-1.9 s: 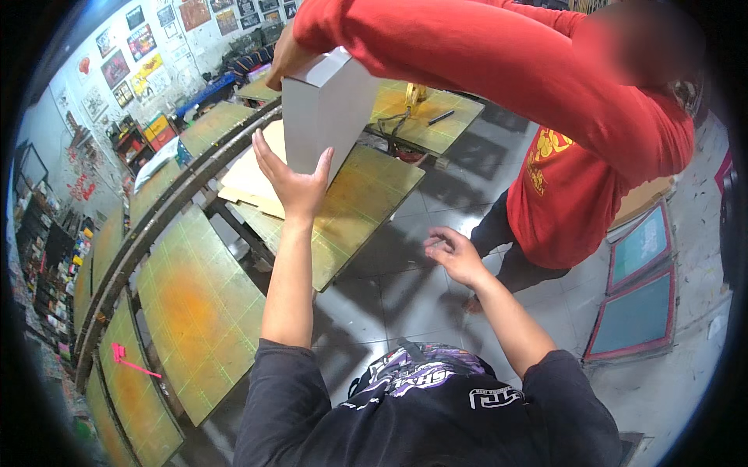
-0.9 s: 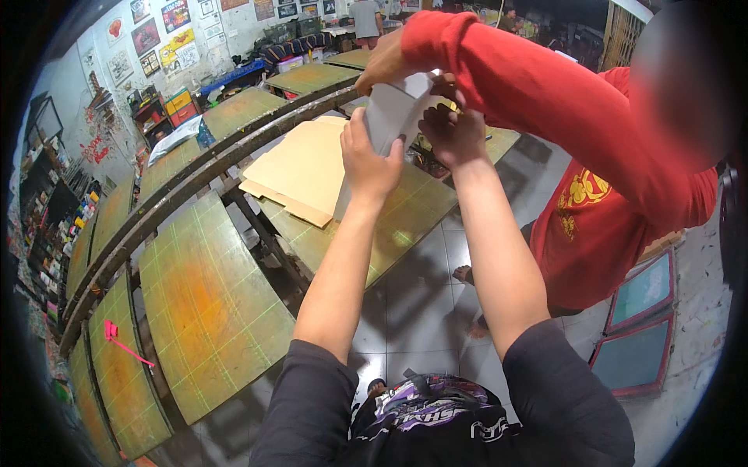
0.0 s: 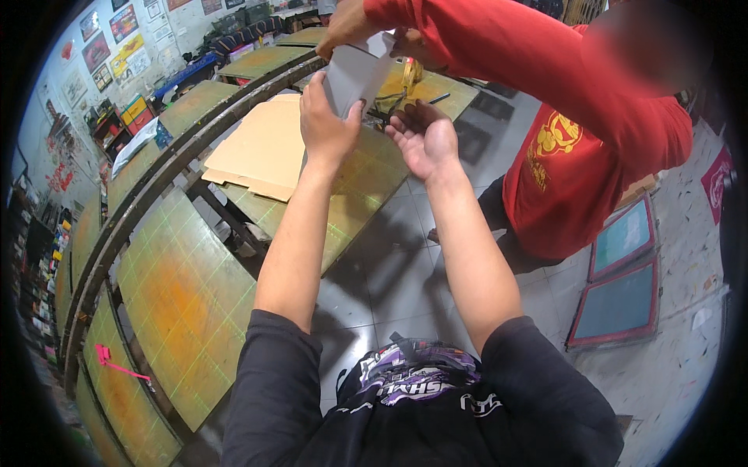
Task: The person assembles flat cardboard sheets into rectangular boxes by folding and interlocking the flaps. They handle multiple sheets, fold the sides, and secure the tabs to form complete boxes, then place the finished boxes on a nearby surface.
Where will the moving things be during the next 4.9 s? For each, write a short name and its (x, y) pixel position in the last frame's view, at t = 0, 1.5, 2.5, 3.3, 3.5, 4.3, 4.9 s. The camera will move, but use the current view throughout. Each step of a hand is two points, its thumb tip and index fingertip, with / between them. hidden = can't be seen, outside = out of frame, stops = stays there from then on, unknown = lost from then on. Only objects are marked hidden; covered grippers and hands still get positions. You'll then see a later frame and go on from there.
white cardboard box with brown interior: (302, 134) (362, 182) (374, 190) (369, 203) (378, 204) (395, 223) (404, 214)
left hand: (357, 102)/(324, 71) (363, 259)/(361, 246) (358, 268)/(366, 251) (370, 280)/(378, 262) (367, 273)/(370, 254) (420, 272)/(412, 261) (394, 266)/(379, 262)
right hand: (422, 104)/(405, 100) (471, 187)/(458, 196) (482, 169)/(466, 178) (474, 199)/(465, 208) (474, 212)/(467, 221) (466, 252)/(444, 249) (482, 182)/(488, 167)

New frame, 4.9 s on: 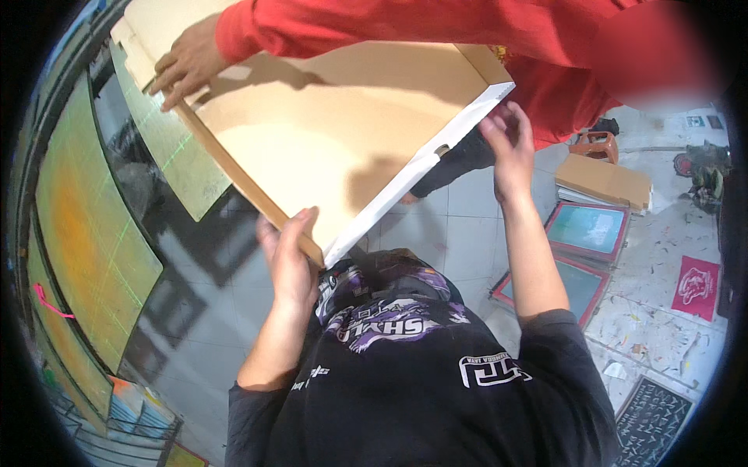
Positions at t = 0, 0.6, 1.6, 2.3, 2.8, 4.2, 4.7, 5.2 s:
white cardboard box with brown interior: (339, 128) (367, 91) (348, 110) (364, 69) (316, 84) (277, 69) (262, 53) (261, 65)
left hand: (297, 214)/(283, 193) (449, 130)/(439, 120) (462, 162)/(449, 144) (229, 82)/(235, 19) (221, 82)/(207, 51) (243, 126)/(210, 114) (212, 115)/(195, 100) (293, 185)/(226, 140)
right hand: (481, 122)/(497, 103) (470, 98)/(444, 99) (464, 86)/(449, 82) (496, 114)/(477, 95) (449, 166)/(409, 141) (442, 173)/(411, 157) (455, 162)/(430, 149) (451, 164)/(427, 154)

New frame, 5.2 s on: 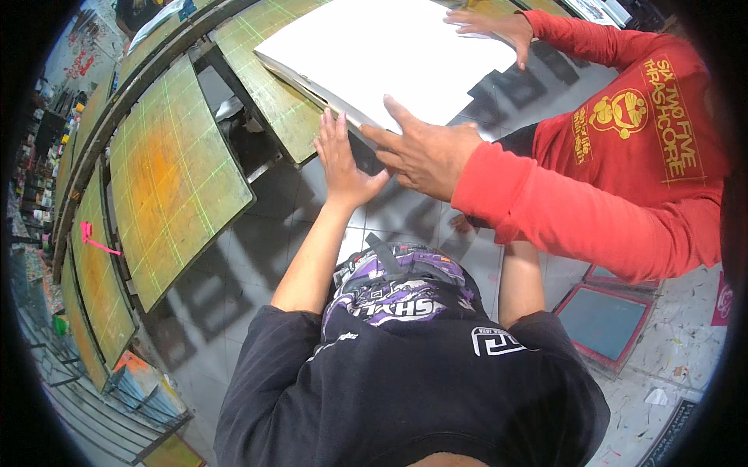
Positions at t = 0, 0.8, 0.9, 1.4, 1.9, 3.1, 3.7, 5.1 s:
white cardboard box with brown interior: (380, 61) (389, 47) (389, 47) (389, 47) (365, 33) (358, 36) (358, 36) (358, 66)
left hand: (383, 163)/(341, 113) (361, 142)/(311, 109) (360, 143)/(313, 108) (368, 94)/(297, 50) (359, 91)/(349, 55) (339, 122)/(337, 90) (348, 116)/(321, 83) (275, 92)/(265, 85)
right hand: (506, 167)/(486, 161) (482, 160)/(472, 160) (481, 163)/(472, 163) (451, 172)/(447, 166) (439, 178)/(438, 171) (440, 183)/(438, 172) (405, 110)/(402, 76) (458, 77)/(460, 77)

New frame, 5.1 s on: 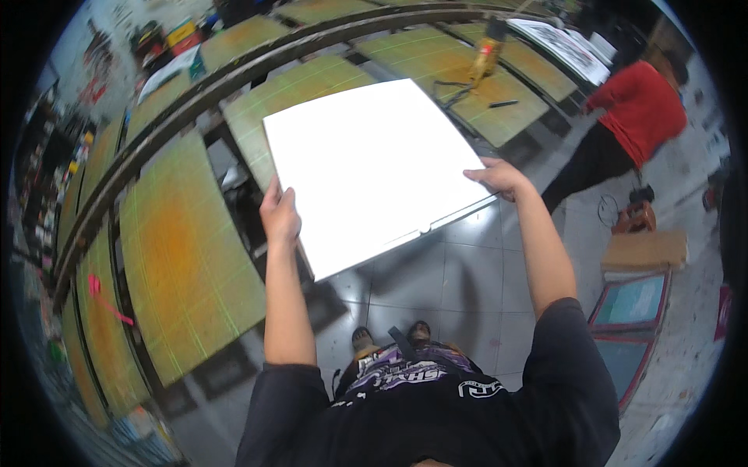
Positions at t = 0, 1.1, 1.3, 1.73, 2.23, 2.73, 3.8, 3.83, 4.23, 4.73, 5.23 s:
white cardboard box with brown interior: (374, 175) (614, 173) (630, 159) (641, 149) (636, 114) (633, 93) (596, 59) (596, 58) (595, 58) hidden hidden
left hand: (291, 189)/(280, 177) (582, 183)/(575, 174) (608, 170)/(597, 156) (627, 154)/(619, 146) (627, 125)/(620, 117) (627, 100)/(620, 94) (608, 77)/(604, 77) (608, 79)/(603, 79) (613, 102)/(609, 106) (643, 181)/(640, 182) (672, 219)/(674, 226)
right hand: (463, 172)/(464, 167) (630, 217)/(619, 210) (632, 191)/(625, 190) (641, 172)/(636, 174) (640, 131)/(636, 134) (637, 109)/(634, 108) (602, 67)/(598, 68) (601, 67)/(598, 68) (601, 73)/(595, 78) (626, 131)/(620, 132) (654, 182)/(650, 185)

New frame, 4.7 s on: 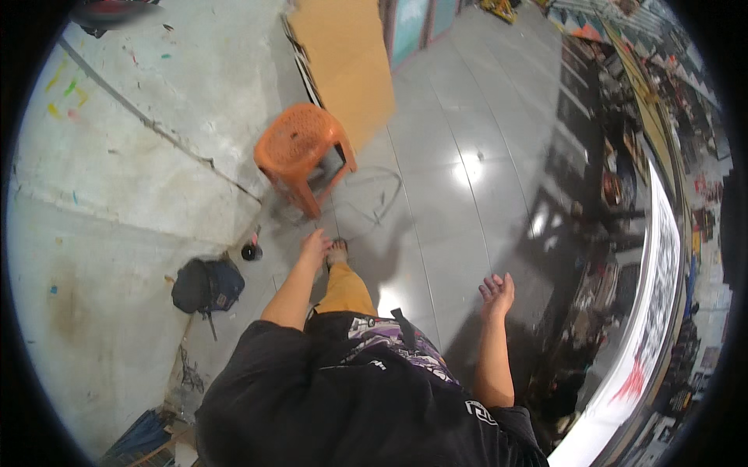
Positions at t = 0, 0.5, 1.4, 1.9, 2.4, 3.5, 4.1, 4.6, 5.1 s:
flat brown die-cut cardboard sheet: (345, 64) (345, 64) (369, 70) (408, 64) (514, 25) (559, 23) (610, 64) (605, 73) (606, 72)
left hand: (326, 226)/(327, 229) (329, 46)/(317, 40) (354, 29)/(356, 24) outside outside outside/(501, 2) (586, 23)/(587, 25) (595, 30)/(599, 38) (598, 30)/(603, 42)
right hand: (508, 277)/(506, 275) (444, 100)/(451, 101) (434, 21)/(435, 21) (479, 30)/(484, 27) (588, 11)/(590, 13) (617, 38)/(617, 41) (652, 91)/(653, 93) (616, 51)/(617, 53) (608, 49)/(609, 51)

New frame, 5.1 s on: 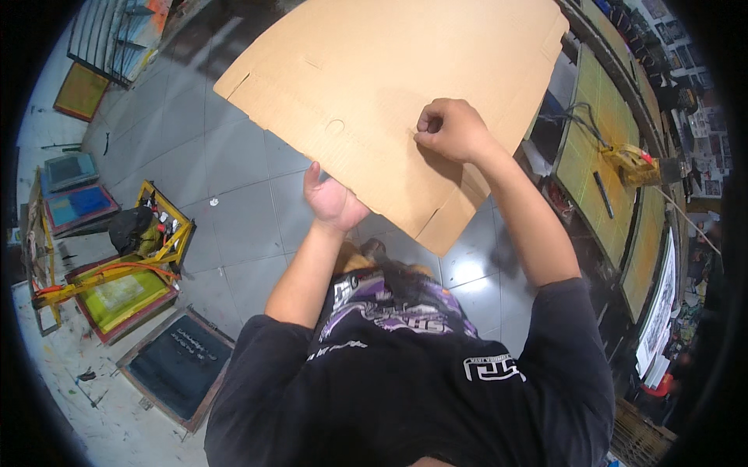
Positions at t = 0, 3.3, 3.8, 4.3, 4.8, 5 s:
flat brown die-cut cardboard sheet: (403, 93) hidden hidden hidden (393, 57) (383, 60)
right hand: (422, 137)/(427, 130) (331, 70)/(341, 62) (331, 67)/(341, 63) (458, 115)/(474, 107) (356, 196)/(363, 147) (365, 196)/(361, 148)

